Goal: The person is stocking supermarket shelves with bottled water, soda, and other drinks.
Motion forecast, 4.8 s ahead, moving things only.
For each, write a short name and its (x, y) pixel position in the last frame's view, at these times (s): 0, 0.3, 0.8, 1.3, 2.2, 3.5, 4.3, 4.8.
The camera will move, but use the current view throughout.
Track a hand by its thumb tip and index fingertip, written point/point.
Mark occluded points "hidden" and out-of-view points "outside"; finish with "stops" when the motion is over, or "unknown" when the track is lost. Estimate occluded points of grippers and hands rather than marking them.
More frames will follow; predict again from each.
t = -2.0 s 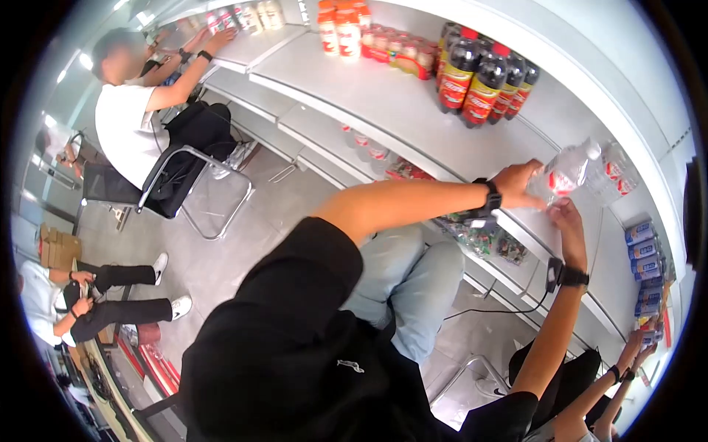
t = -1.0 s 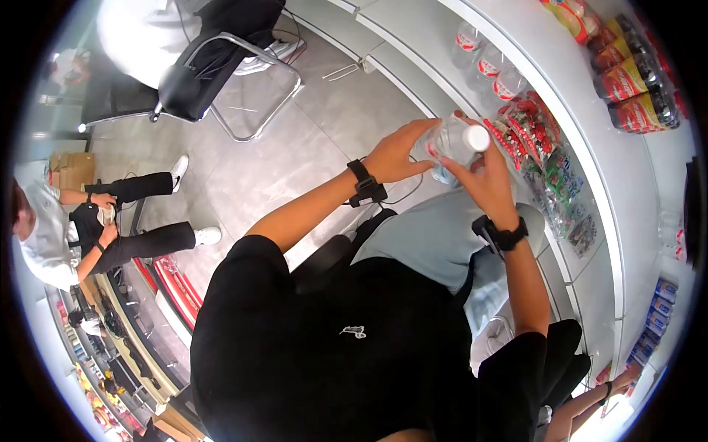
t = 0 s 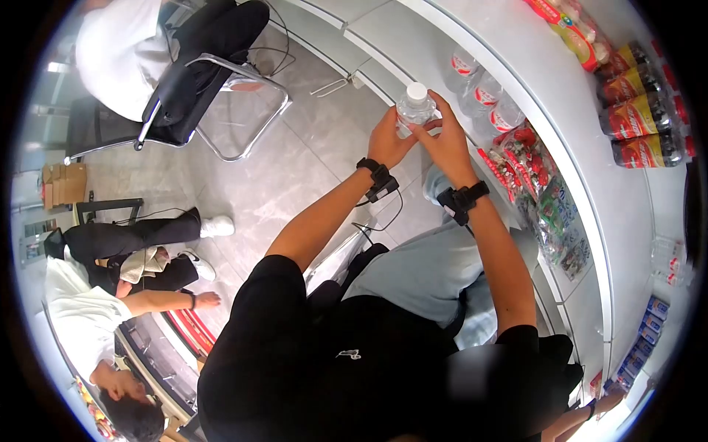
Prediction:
clear water bottle with red label: (415, 110) (414, 113) (414, 65) (431, 54) (437, 49) (440, 57) stops
white AD milk bottle with pink cap: hidden hidden (221, 268) (221, 268) (221, 268) (221, 268) outside outside
left hand: (423, 131)/(408, 107) (421, 135)/(406, 110) (422, 88)/(405, 63) (436, 76)/(420, 54) (441, 69)/(426, 44) (412, 39)/(407, 14) outside outside
right hand: (414, 128)/(431, 95) (412, 137)/(433, 97) (420, 135)/(440, 95) (424, 107)/(438, 76) (431, 99)/(443, 68) (510, 183)/(504, 164) (508, 205)/(503, 189) (520, 226)/(516, 210)

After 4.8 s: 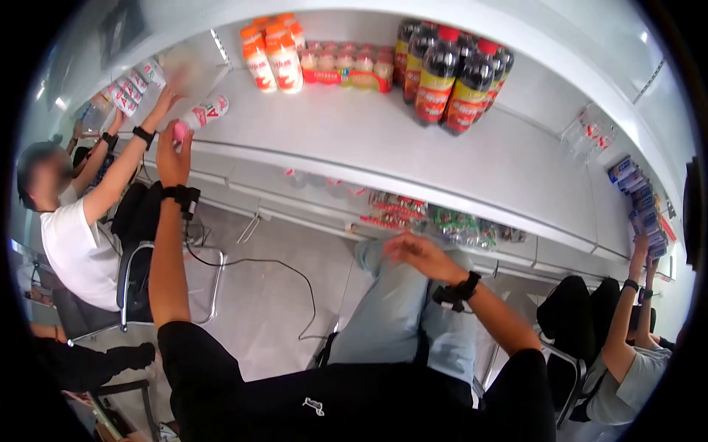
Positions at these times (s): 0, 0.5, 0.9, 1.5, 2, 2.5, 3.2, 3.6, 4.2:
white AD milk bottle with pink cap: (202, 115) (267, 209) (361, 334) (409, 315) (433, 304) (353, 325) (282, 257) (250, 171) (263, 175)
left hand: (189, 132)/(177, 119) (237, 278)/(216, 240) (359, 394)/(379, 393) (431, 367)/(438, 331) (438, 360)/(439, 327) (340, 351)/(336, 329) (288, 268)/(272, 253) (260, 177)/(248, 168) (269, 175)/(253, 165)
right hand: (398, 254)/(387, 246) (381, 296)/(377, 250) (401, 362)/(388, 321) (432, 371)/(443, 329) (439, 371)/(452, 334) (365, 362)/(365, 338) (293, 298)/(285, 281) (369, 289)/(362, 275) (519, 228)/(516, 203)

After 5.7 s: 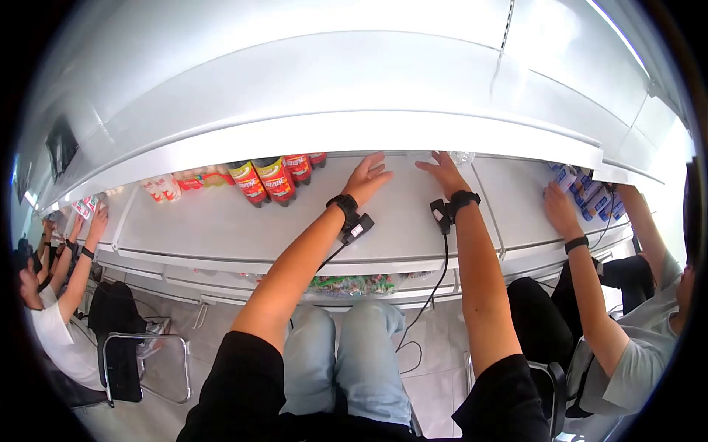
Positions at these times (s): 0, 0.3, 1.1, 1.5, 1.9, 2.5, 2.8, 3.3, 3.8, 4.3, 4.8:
clear water bottle with red label: hidden hidden (350, 306) (248, 390) (200, 395) (182, 399) (172, 399) (177, 375) (175, 346) (155, 275) (173, 264)
left hand: (391, 174)/(383, 154) (398, 168)/(382, 143) (345, 348)/(335, 306) (259, 412)/(245, 375) (230, 412)/(208, 380) (221, 401)/(198, 373) (208, 395)/(185, 371) (210, 378)/(187, 354) (204, 344)/(185, 330) (167, 277)/(154, 266) (180, 261)/(169, 254)
right hand: (416, 163)/(433, 148) (406, 162)/(419, 154) (365, 336)/(370, 307) (283, 403)/(276, 376) (231, 411)/(206, 382) (207, 408)/(179, 377) (195, 404)/(169, 379) (184, 371)/(177, 355) (187, 343)/(181, 329) (274, 330)/(270, 322) (286, 322)/(283, 316)

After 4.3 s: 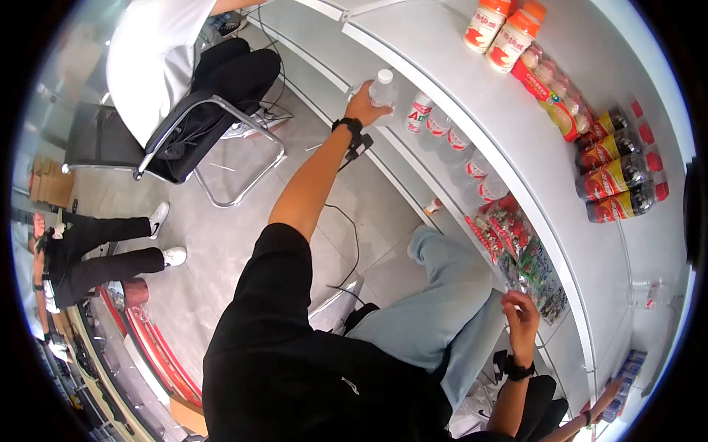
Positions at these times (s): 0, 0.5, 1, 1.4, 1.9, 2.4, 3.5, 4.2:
clear water bottle with red label: (382, 97) (390, 97) (393, 97) (395, 97) stops
clear water bottle with red label: (649, 294) (649, 294) (649, 294) (644, 295) (640, 305) (597, 350) (439, 274) (412, 270)
left hand: (392, 111)/(377, 83) (399, 101)/(384, 81) (431, 157)/(436, 148) (446, 301)/(458, 290) (457, 329)/(467, 311) (526, 383)/(568, 350) (428, 295)/(419, 240) (417, 276)/(413, 241)
right hand: (507, 306)/(509, 296) (527, 314)/(529, 306) (638, 324)/(640, 318) (636, 290)/(638, 289) (622, 306)/(626, 303) (559, 353)/(581, 329) (424, 308)/(449, 260) (420, 299)/(444, 261)

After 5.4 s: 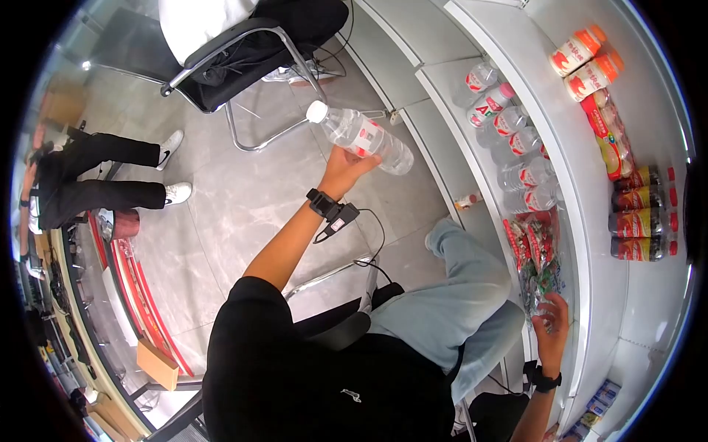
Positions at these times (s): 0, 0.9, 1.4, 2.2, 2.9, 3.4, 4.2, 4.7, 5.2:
clear water bottle with red label: (363, 137) (455, 60) (451, 70) (464, 71) stops
cola bottle with red cap: (642, 223) (642, 223) (642, 223) (642, 223) (642, 223) (637, 213) (585, 303) (519, 276) (506, 334)
left hand: (378, 159)/(368, 128) (457, 77)/(453, 59) (455, 82)/(447, 60) (610, 256)/(614, 244) (622, 243)/(624, 203) (621, 237)/(624, 210) (535, 344)/(565, 294) (483, 319)/(498, 269) (460, 337)/(486, 298)
right hand: (535, 322)/(551, 295) (529, 327)/(539, 310) (529, 327)/(537, 310) (629, 294)/(632, 279) (620, 275)/(618, 262) (620, 282)/(624, 270) (624, 301)/(617, 275) (531, 346)/(557, 289) (490, 362)/(523, 326)

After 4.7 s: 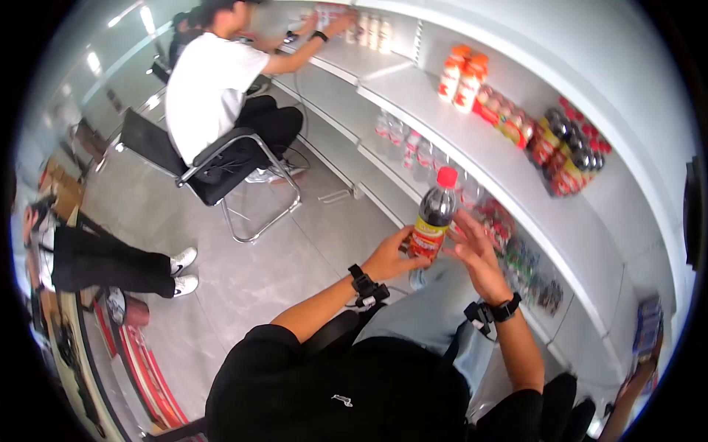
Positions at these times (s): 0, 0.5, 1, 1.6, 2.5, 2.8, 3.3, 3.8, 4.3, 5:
cola bottle with red cap: (431, 219) (451, 266) (455, 277) (459, 291) (407, 259) (401, 245) (403, 212) (416, 210) hidden hidden
left hand: (427, 263)/(424, 228) (428, 296)/(434, 259) (427, 292)/(436, 260) (428, 276)/(453, 253) (410, 265)/(409, 248) (402, 254)/(397, 242) (399, 217)/(401, 209) (415, 217)/(414, 209) (423, 213)/(417, 207) (420, 227)/(418, 222)
right hand: (457, 248)/(461, 211) (445, 286)/(463, 257) (444, 289)/(467, 259) (448, 318)/(484, 282) (398, 273)/(404, 252) (404, 264)/(410, 235) (463, 272)/(463, 256) (482, 276)/(479, 263) (496, 295)/(494, 285) (553, 249)/(551, 237)

